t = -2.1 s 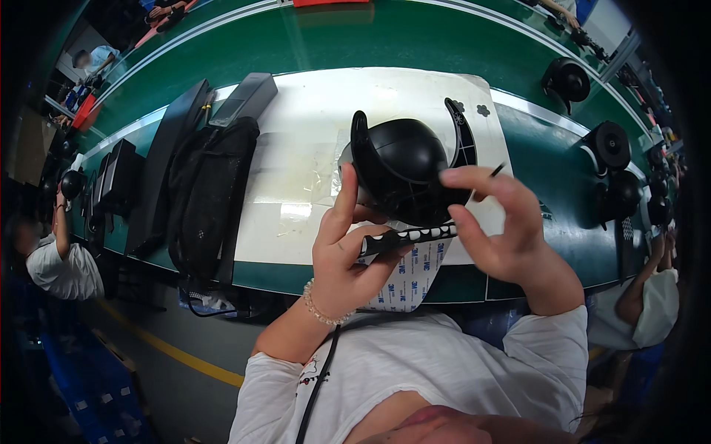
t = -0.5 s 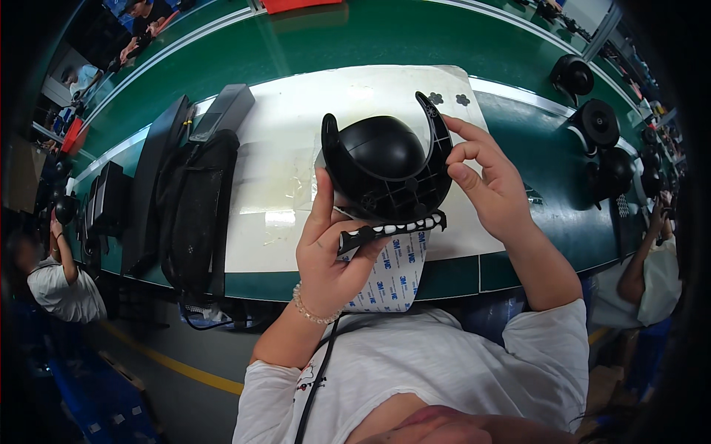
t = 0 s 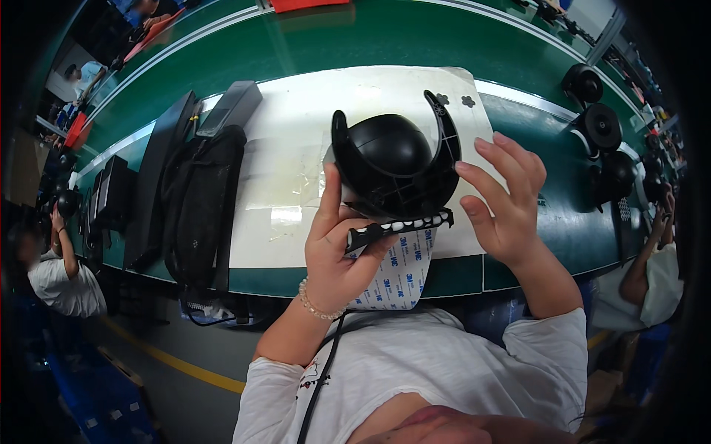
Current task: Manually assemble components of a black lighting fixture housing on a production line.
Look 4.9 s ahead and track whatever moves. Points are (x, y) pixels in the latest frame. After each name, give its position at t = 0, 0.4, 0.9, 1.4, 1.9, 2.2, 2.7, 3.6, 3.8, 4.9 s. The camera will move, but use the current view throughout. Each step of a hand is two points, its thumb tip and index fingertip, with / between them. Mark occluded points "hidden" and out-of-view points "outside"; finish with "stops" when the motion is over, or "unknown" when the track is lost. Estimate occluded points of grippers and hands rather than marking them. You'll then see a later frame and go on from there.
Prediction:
black round housing with crescent base: (393, 162) (390, 164) (392, 164) (377, 166) (374, 168) (374, 168) (374, 168) (374, 168) (374, 168) (386, 166)
3M sheet of black adhesive pads: (398, 252) (397, 253) (395, 261) (383, 273) (382, 278) (376, 284) (391, 272) (391, 279) (397, 268) (399, 268)
left hand: (387, 236)/(378, 229) (392, 238)/(378, 234) (388, 239)/(374, 236) (388, 246)/(379, 237) (384, 249)/(380, 236) (377, 246)/(369, 236) (393, 247)/(372, 242) (397, 249)/(377, 241) stops
right hand: (459, 199)/(459, 170) (454, 200)/(458, 167) (432, 240)/(429, 215) (406, 261)/(406, 255) (401, 258)/(382, 247) (383, 273)/(367, 271) (403, 229)/(405, 183) (396, 235)/(367, 225) (406, 180)/(403, 97) (429, 108)/(434, 82)

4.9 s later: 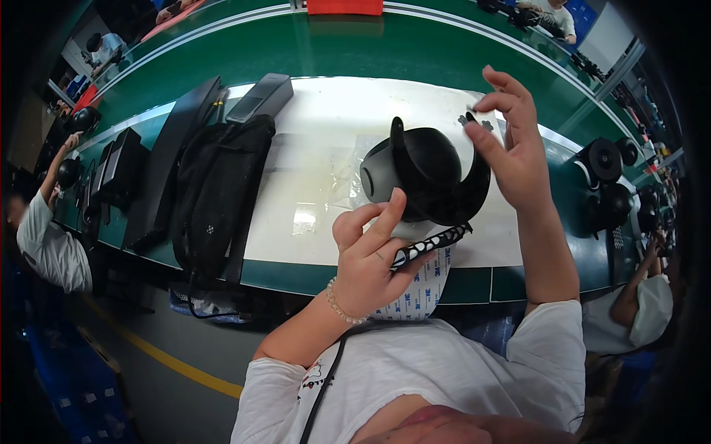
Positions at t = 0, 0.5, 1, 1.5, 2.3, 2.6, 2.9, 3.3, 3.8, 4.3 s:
black round housing with crescent base: (423, 173) (421, 175) (418, 175) (416, 154) (461, 50) stops
black round housing with crescent base: (610, 208) (610, 208) (610, 208) (610, 208) (610, 208) (610, 208) (611, 207) (594, 191) (470, 190) (425, 176)
3M sheet of black adhesive pads: (421, 271) (422, 270) (420, 270) (421, 273) (413, 277) (411, 275) (413, 275) (413, 275) (427, 285) (428, 284)
left hand: (423, 255)/(404, 249) (416, 254)/(400, 244) (413, 254)/(401, 242) (410, 264)/(399, 251) (397, 283)/(392, 265) (393, 275)/(387, 262) (398, 270)/(386, 257) (402, 265)/(389, 253) (418, 280)/(410, 265) (423, 281)/(415, 266)
right hand: (472, 126)/(478, 104) (482, 126)/(477, 131) (479, 150)/(481, 131) (471, 92)/(457, 103) (472, 105)/(476, 92) (577, 203)/(580, 201) (590, 226)/(596, 235) (576, 213)/(577, 216) (472, 197)/(469, 180) (361, 130)/(375, 128)

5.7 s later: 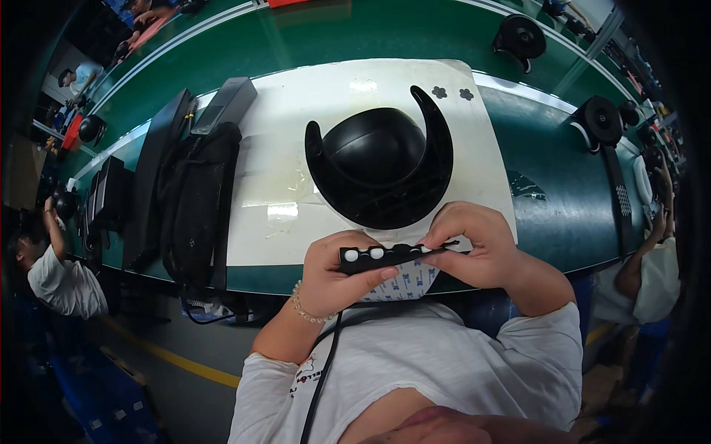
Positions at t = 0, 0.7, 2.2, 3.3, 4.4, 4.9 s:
left hand: (393, 275)/(378, 253) (386, 264)/(364, 261) (382, 269)/(388, 252) (394, 239)/(385, 220) (395, 239)/(391, 223) (395, 241)/(389, 227)
right hand: (430, 261)/(428, 243) (443, 267)/(454, 254) (432, 207)/(455, 135) (430, 222)/(437, 161) (450, 182)/(449, 168) (449, 211)/(445, 172)

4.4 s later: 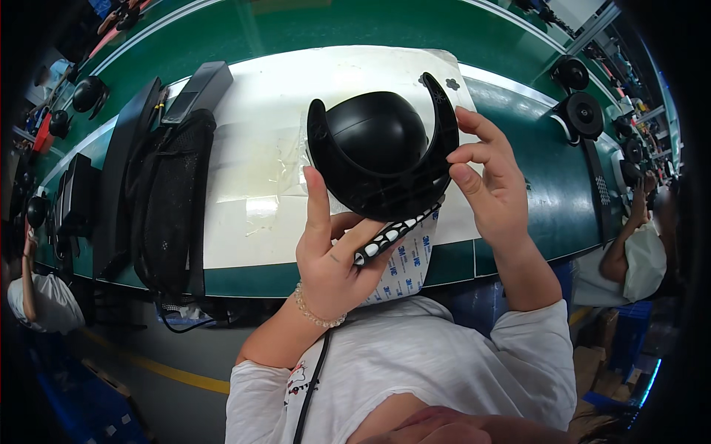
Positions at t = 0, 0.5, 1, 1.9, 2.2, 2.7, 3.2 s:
3M sheet of black adhesive pads: (401, 253) (398, 253) (389, 262) (390, 263) (385, 271) (389, 265) (378, 268)
left hand: (390, 232)/(388, 215) (389, 234)/(386, 219) (389, 253)/(375, 238) (394, 257)/(374, 240) (387, 254)/(372, 238) (396, 264)/(360, 250) (395, 263)/(361, 250)
right hand: (451, 171)/(449, 157) (449, 201)/(444, 161) (419, 260)/(426, 221) (429, 278)/(459, 258) (407, 259)/(409, 253) (403, 287)/(412, 300) (403, 281)/(409, 286)

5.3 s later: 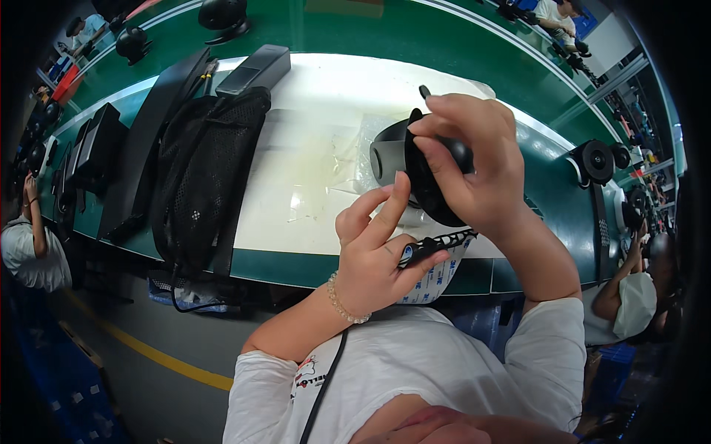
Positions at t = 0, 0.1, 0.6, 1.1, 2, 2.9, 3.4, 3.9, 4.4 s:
black round housing with crescent base: (420, 161) (416, 161) (438, 164) (435, 167) (417, 34) (472, 48) stops
black round housing with crescent base: (223, 14) (223, 14) (223, 14) (223, 14) (223, 14) outside (394, 31) (459, 159) (452, 159)
3M sheet of black adhesive pads: (433, 262) (431, 263) (434, 262) (432, 261) (365, 255) (336, 244) (332, 247) (392, 260) (434, 261)
left hand: (437, 255)/(407, 245) (437, 255)/(409, 243) (435, 257)/(405, 247) (428, 257)/(399, 246) (356, 254)/(326, 247) (332, 238)/(311, 229) (327, 237)/(311, 227) (380, 257)/(369, 245) (424, 257)/(414, 244)
right hand: (433, 141)/(431, 101) (437, 147)/(423, 119) (511, 121)/(512, 116) (502, 133)/(500, 131) (448, 49)/(444, 42) (299, 44)/(306, 30) (434, 16)/(424, 31) (488, 166)/(509, 121) (452, 257)/(457, 228)

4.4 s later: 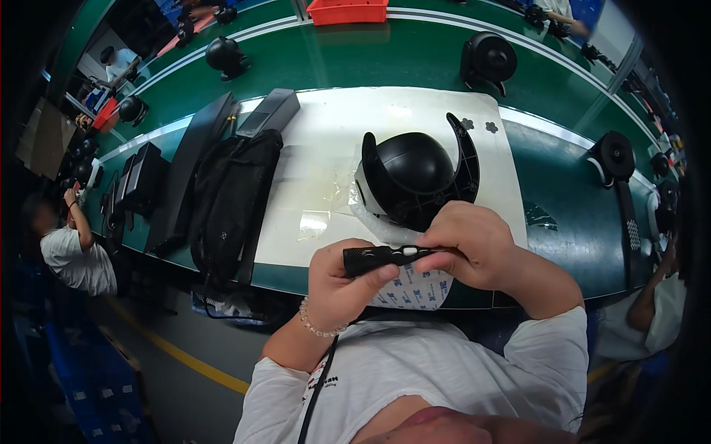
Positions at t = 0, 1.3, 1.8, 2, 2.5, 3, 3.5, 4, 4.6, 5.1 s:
3M sheet of black adhesive pads: (402, 273) (401, 276) (401, 281) (416, 276) (417, 266) stops
left hand: (395, 270)/(387, 259) (403, 275)/(387, 274) (405, 279)/(407, 261) (403, 275)/(406, 258) (407, 249)/(408, 234) stops
right hand: (419, 270)/(421, 243) (432, 289)/(435, 294) (426, 299)/(414, 295) (450, 256)/(458, 240) (454, 206)/(458, 161) (472, 221)/(490, 178) (459, 222)/(468, 177) (461, 245)/(454, 223) (477, 188)/(479, 185) (487, 212)/(485, 196)

